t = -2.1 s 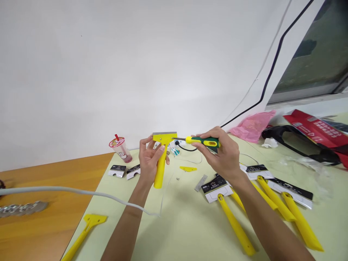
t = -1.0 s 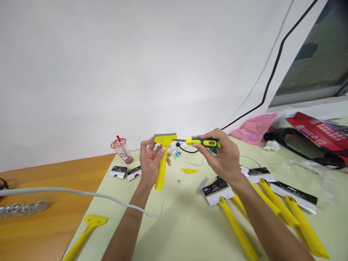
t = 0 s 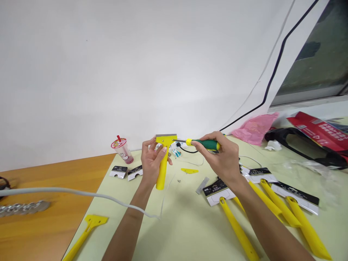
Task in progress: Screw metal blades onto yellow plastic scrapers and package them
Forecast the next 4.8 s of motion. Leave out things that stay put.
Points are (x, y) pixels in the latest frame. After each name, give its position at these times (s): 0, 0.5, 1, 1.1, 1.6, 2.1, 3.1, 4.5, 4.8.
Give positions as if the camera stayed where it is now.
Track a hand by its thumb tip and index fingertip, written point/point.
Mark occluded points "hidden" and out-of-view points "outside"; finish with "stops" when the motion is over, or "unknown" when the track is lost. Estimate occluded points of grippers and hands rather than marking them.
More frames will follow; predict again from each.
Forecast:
yellow scraper with metal blade: (164, 155) (163, 154) (168, 156) (168, 156) (170, 157) (168, 157) (166, 155) (178, 175) (179, 177)
green and yellow screwdriver: (197, 143) (195, 143) (199, 147) (200, 147) (201, 149) (202, 148) (199, 147) (204, 139) (203, 138)
left hand: (168, 148)/(157, 140) (167, 148)/(156, 140) (173, 148)/(165, 141) (173, 148)/(165, 141) (176, 149)/(167, 141) (174, 149)/(171, 141) (169, 149)/(168, 145) (188, 169)/(193, 171) (186, 171)/(186, 180)
right hand: (194, 141)/(202, 142) (191, 145)/(197, 141) (196, 152)/(198, 149) (197, 152)/(198, 149) (199, 153)/(202, 149) (201, 151)/(199, 148) (198, 148)/(198, 147) (188, 158)/(203, 150) (188, 163)/(205, 152)

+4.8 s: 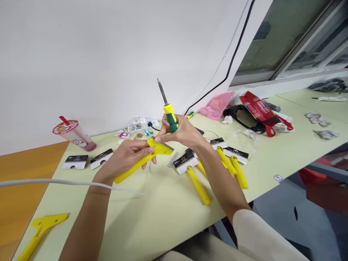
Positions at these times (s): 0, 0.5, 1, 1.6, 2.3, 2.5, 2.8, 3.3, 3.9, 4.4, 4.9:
yellow scraper with metal blade: (146, 157) (124, 140) (101, 173) (94, 197) (48, 189) (8, 154) (98, 142) (128, 144) (135, 154) (141, 151) (123, 140)
green and yellow screwdriver: (170, 114) (189, 107) (190, 169) (105, 147) (126, 148) (133, 177) (150, 179) (151, 170) (155, 130) (161, 121) (156, 126)
black and white folded packaging card: (102, 158) hidden hidden (95, 162) (108, 149) (113, 162) (128, 163) (131, 153) (132, 139) (135, 134) (119, 128)
yellow scraper in black and white card: (195, 179) (195, 179) (199, 188) hidden hidden hidden hidden hidden hidden hidden (191, 183)
left hand: (153, 151)/(154, 159) (126, 129)/(130, 130) (97, 158)/(91, 158) (90, 183)/(85, 185) (22, 180)/(18, 185) outside (77, 131)/(68, 129) (122, 135)/(117, 131) (127, 140)/(131, 136) (143, 146)/(143, 137) (128, 138)/(128, 134)
right hand: (154, 142)/(172, 129) (169, 117)/(181, 124) (185, 173)/(185, 166) (100, 158)/(114, 152) (121, 149)/(121, 151) (134, 161)/(130, 170) (149, 165)/(147, 175) (155, 159)/(147, 167) (140, 136)/(147, 135) (143, 132)/(159, 133) (151, 127)/(152, 137)

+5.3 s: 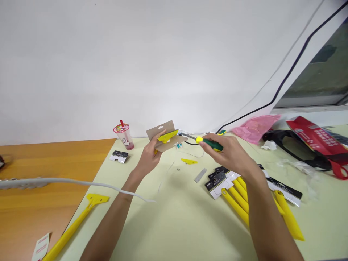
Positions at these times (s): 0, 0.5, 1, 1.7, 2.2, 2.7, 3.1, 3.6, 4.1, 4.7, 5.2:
green and yellow screwdriver: (204, 141) (190, 148) (190, 148) (189, 148) (188, 148) (195, 142) (194, 142) (194, 143) (191, 144) (198, 145) (189, 150)
black and white folded packaging card: (166, 136) (167, 137) (167, 138) (164, 139) (161, 138) (163, 140) (163, 139) (163, 141) (161, 142) (166, 139) (163, 141)
left hand: (163, 149)/(166, 133) (168, 148)/(168, 140) (165, 150)/(165, 138) (163, 152)/(164, 137) (159, 149)/(161, 135) (163, 151)/(165, 141) (164, 151)/(162, 135) (163, 152)/(163, 138) (162, 153)/(161, 136) (164, 151)/(163, 128) (160, 150)/(159, 131)
right hand: (200, 143)/(201, 143) (189, 152)/(186, 144) (189, 152)/(187, 145) (187, 152)/(185, 147) (186, 150)/(185, 151) (192, 145)/(190, 143) (192, 146)/(191, 142) (192, 145)/(191, 144) (189, 140)/(196, 154) (196, 143)/(207, 159) (187, 142)/(194, 155)

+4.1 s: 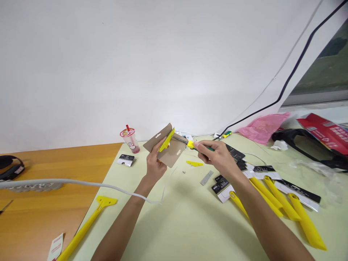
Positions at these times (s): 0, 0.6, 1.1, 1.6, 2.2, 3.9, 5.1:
yellow scraper with metal blade: (166, 142) (173, 140) (169, 141) (161, 147) (178, 162) (189, 161) (239, 224)
green and yellow screwdriver: (195, 146) (202, 146) (194, 151) (199, 141) (217, 137) (219, 141) (259, 201)
black and white folded packaging card: (165, 144) (171, 141) (167, 143) (160, 134) (182, 141) (188, 147) (228, 197)
yellow scraper in black and white card: (239, 204) (239, 204) (239, 204) (239, 204) (239, 204) (239, 204) (259, 202)
left hand: (167, 155)/(165, 139) (169, 154)/(167, 131) (164, 153)/(164, 134) (167, 142)/(162, 136) (186, 154)/(166, 130) (198, 157)/(194, 154) (236, 206)/(235, 202)
right hand: (192, 142)/(200, 156) (200, 145)/(212, 160) (191, 144)/(199, 157) (198, 141)/(204, 154) (194, 142)/(211, 147) (199, 146)/(200, 140) (257, 199)/(255, 199)

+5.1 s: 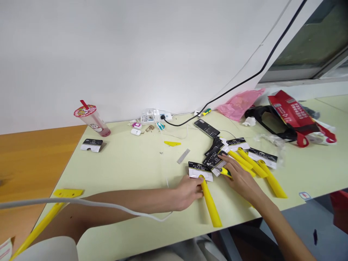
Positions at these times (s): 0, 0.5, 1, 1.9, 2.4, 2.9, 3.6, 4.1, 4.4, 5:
green and yellow screwdriver: (225, 172) (226, 166) (208, 134) (195, 135) hidden hidden (182, 148) (193, 100) (180, 109) (173, 115)
yellow plastic scraper body: (50, 216) (50, 216) (51, 215) (92, 164) (135, 163) (154, 140) (141, 136) (140, 138) (144, 143) (145, 146)
flat metal blade: (183, 156) (183, 156) (183, 156) (183, 156) (183, 156) (183, 156) (179, 157) (170, 112) (161, 123) (156, 127)
yellow scraper in black and white card: (226, 175) (230, 176) (223, 184) (223, 184) (223, 184) (223, 184) (223, 184) hidden hidden hidden
left hand: (206, 180)/(206, 176) (192, 174)/(195, 177) (63, 197)/(61, 190) (78, 166)/(80, 155) (139, 145)/(140, 150) (170, 138)/(163, 136) (155, 129)/(150, 131) (152, 122)/(151, 129) (161, 132)/(161, 134) (163, 132)/(160, 137)
right hand: (224, 171)/(222, 170) (220, 168)/(221, 165) (202, 137)/(206, 136) (183, 137)/(188, 135) unknown

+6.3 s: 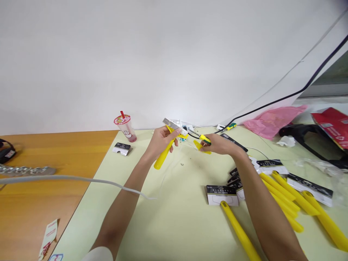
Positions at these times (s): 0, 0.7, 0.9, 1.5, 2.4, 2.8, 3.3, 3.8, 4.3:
green and yellow screwdriver: (205, 139) (214, 125) (207, 129) (208, 128) (223, 136) (218, 139) (227, 132) (230, 129) (201, 137)
yellow plastic scraper body: (169, 146) (172, 152) (173, 152) (176, 154) (175, 141) (177, 143) (176, 140) (179, 150) (179, 152)
flat metal blade: (175, 126) (183, 135) hidden hidden (181, 119) (183, 121) (185, 123) hidden hidden
small yellow clamp plate: (201, 147) (192, 133) (188, 139) (189, 140) (177, 124) (179, 125) (181, 126) (189, 136) (191, 142)
left hand: (185, 130)/(180, 133) (193, 142)/(188, 143) (193, 147)/(189, 147) (196, 144)/(192, 146) (182, 126)/(179, 130) (184, 128)/(181, 131) (187, 129)/(183, 131) (195, 141)/(192, 140) (196, 148)/(193, 145)
right hand: (201, 149)/(205, 147) (192, 134)/(210, 134) (188, 139)/(203, 140) (187, 139)/(204, 137) (213, 138)/(222, 142) (208, 142)/(217, 146) (215, 136)/(229, 140) (216, 130)/(224, 139) (189, 143)/(195, 143)

